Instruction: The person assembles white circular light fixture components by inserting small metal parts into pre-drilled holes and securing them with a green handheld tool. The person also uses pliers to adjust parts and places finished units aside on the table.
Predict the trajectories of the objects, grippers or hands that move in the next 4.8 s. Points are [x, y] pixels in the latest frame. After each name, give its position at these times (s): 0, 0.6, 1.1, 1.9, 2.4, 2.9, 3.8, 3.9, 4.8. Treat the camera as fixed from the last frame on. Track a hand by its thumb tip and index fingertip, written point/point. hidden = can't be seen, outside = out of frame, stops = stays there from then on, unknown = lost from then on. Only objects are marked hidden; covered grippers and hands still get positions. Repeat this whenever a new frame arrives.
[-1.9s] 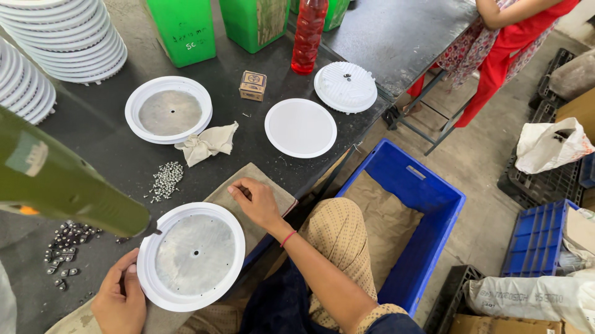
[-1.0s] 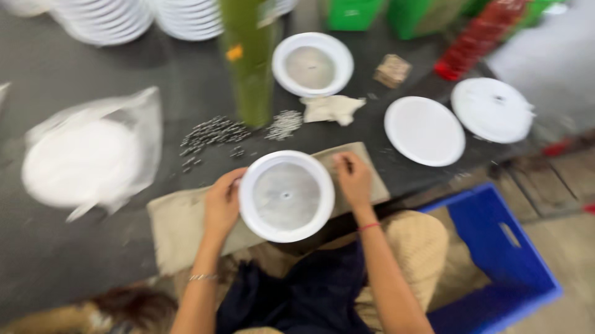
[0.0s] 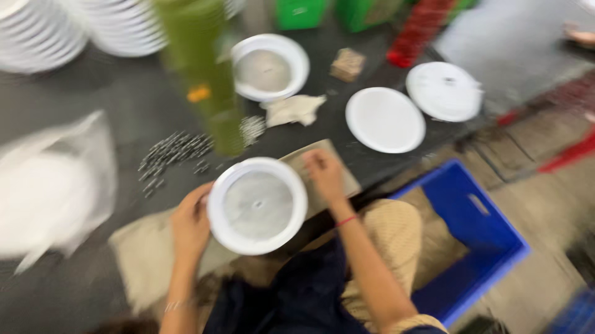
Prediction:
green-handled pliers: hidden outside outside outside outside outside [17, 323] [35, 311] [86, 263]
left hand: [211, 198]/[212, 186] [217, 189]/[216, 177] [219, 185]/[219, 173] outside outside unknown
right hand: [310, 156]/[309, 159] [377, 113]/[368, 116] [355, 118]/[349, 119] [152, 254]/[144, 231] [158, 254]/[149, 230] [149, 263]/[142, 239] [155, 252]/[144, 236] [155, 251]/[145, 235] [160, 244]/[150, 227]

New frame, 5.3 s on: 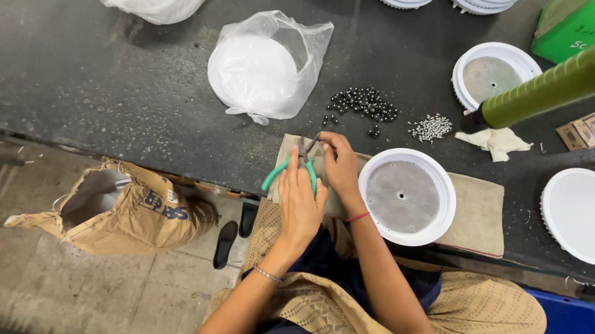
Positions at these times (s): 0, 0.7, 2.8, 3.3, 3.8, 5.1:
green-handled pliers: [297, 164] [298, 153] [292, 148] [300, 151] [303, 151] [296, 149]
assembled white round light fixture: [571, 214] [571, 214] [571, 214] [571, 214] outside [591, 216]
left hand: [320, 181]/[309, 175] [307, 173]/[297, 154] [293, 169]/[277, 155] [300, 170]/[286, 160] [304, 170]/[289, 158] [299, 171]/[285, 156]
right hand: [326, 145]/[320, 135] [337, 126]/[339, 119] [477, 216]/[471, 213] [531, 234]/[564, 231] outside outside

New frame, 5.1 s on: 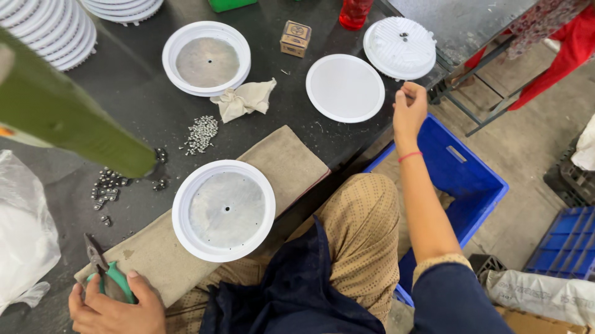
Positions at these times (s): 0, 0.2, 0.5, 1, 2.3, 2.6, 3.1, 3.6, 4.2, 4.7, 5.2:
white round fixture housing with metal plate: [224, 211] [224, 211] [224, 211] [224, 211] [225, 216] [217, 212] [221, 208] [226, 203] [232, 198] [222, 209] [231, 199]
left hand: [133, 277]/[100, 285] [136, 274]/[99, 276] [135, 270]/[92, 273] [128, 275]/[86, 276] [188, 247]/[184, 237] [186, 245]/[179, 236] [187, 240]/[176, 227] [187, 239]/[177, 227] [10, 216]/[13, 187] outside outside
right hand: [399, 91]/[404, 83] [368, 105]/[371, 94] [274, 152]/[271, 144] [275, 149]/[273, 145] [255, 180]/[254, 165] [237, 173]/[237, 164] [246, 170]/[249, 165] [260, 157]/[260, 157] [258, 156]/[259, 155] [252, 164]/[252, 165] [257, 157]/[255, 158]

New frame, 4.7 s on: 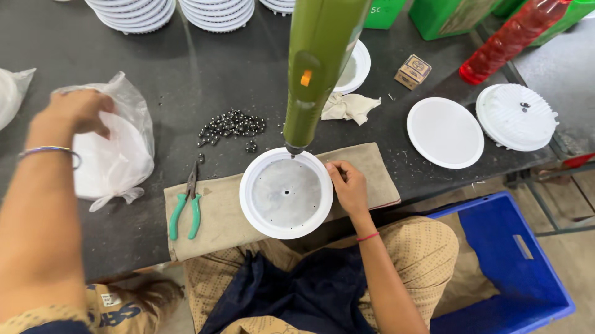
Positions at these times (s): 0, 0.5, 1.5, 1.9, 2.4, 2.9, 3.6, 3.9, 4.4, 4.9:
white round diffuser cover: hidden [56, 106] [278, 223] [295, 226] [291, 224] [292, 196] [292, 193] stops
left hand: [113, 142]/[121, 111] [38, 92]/[18, 72] [226, 245]/[212, 221] [241, 245]/[238, 229] [241, 239]/[238, 221] [252, 213]/[247, 195] [254, 206]/[248, 187] [255, 208]/[247, 188] [256, 209]/[250, 188] [224, 179]/[227, 168]
right hand: [330, 166]/[327, 167] [336, 162]/[333, 162] [324, 214]/[322, 205] [336, 225]/[334, 212] [337, 226]/[335, 207] [333, 200]/[334, 184] [330, 194]/[333, 181] [331, 196]/[332, 182] [325, 201]/[325, 182] [341, 219]/[346, 199]

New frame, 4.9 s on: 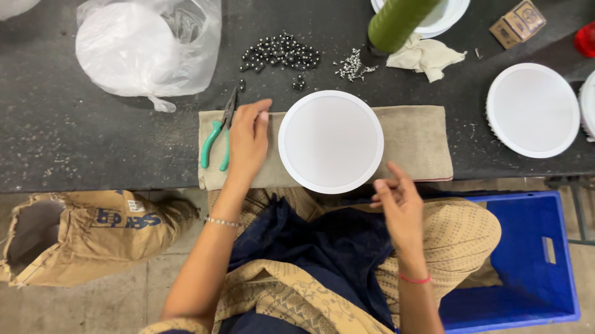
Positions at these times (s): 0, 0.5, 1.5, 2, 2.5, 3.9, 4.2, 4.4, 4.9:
white round fixture housing with metal plate: [330, 141] [329, 150] [324, 182] [320, 181] [319, 182] [324, 162] [326, 172] [326, 176] [321, 181]
left hand: [264, 114]/[268, 102] [316, 123]/[297, 106] [308, 201]/[319, 187] [308, 198]/[312, 187] [307, 202]/[311, 190] [307, 180]/[305, 166] [305, 193]/[309, 181] [305, 198]/[307, 189] [304, 206]/[306, 199]
right hand: [379, 183]/[389, 163] [351, 191]/[373, 166] [340, 199]/[343, 186] [334, 200]/[337, 186] [331, 203]/[336, 189] [318, 166]/[354, 142] [326, 166]/[342, 154] [326, 169]/[348, 157] [326, 172]/[348, 160]

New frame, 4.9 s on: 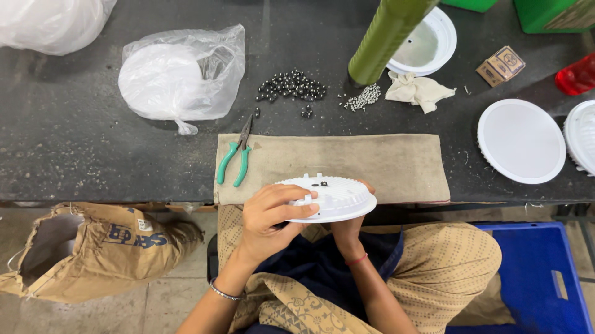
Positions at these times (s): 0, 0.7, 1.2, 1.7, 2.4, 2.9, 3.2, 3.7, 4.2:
left hand: [310, 218]/[312, 209] [306, 221]/[317, 212] [313, 220]/[319, 207] [314, 216]/[322, 206] [319, 215]/[326, 203] [322, 214]/[326, 192] [328, 217]/[331, 195] [329, 214]/[333, 193] [328, 211]/[332, 194]
right hand: [330, 192]/[351, 182] [328, 93]/[325, 88] [368, 107]/[368, 103] [339, 106]/[343, 103] [367, 195]/[365, 188] [349, 218]/[346, 209] [351, 220]/[349, 211] [353, 211]/[354, 202] [353, 206]/[352, 197]

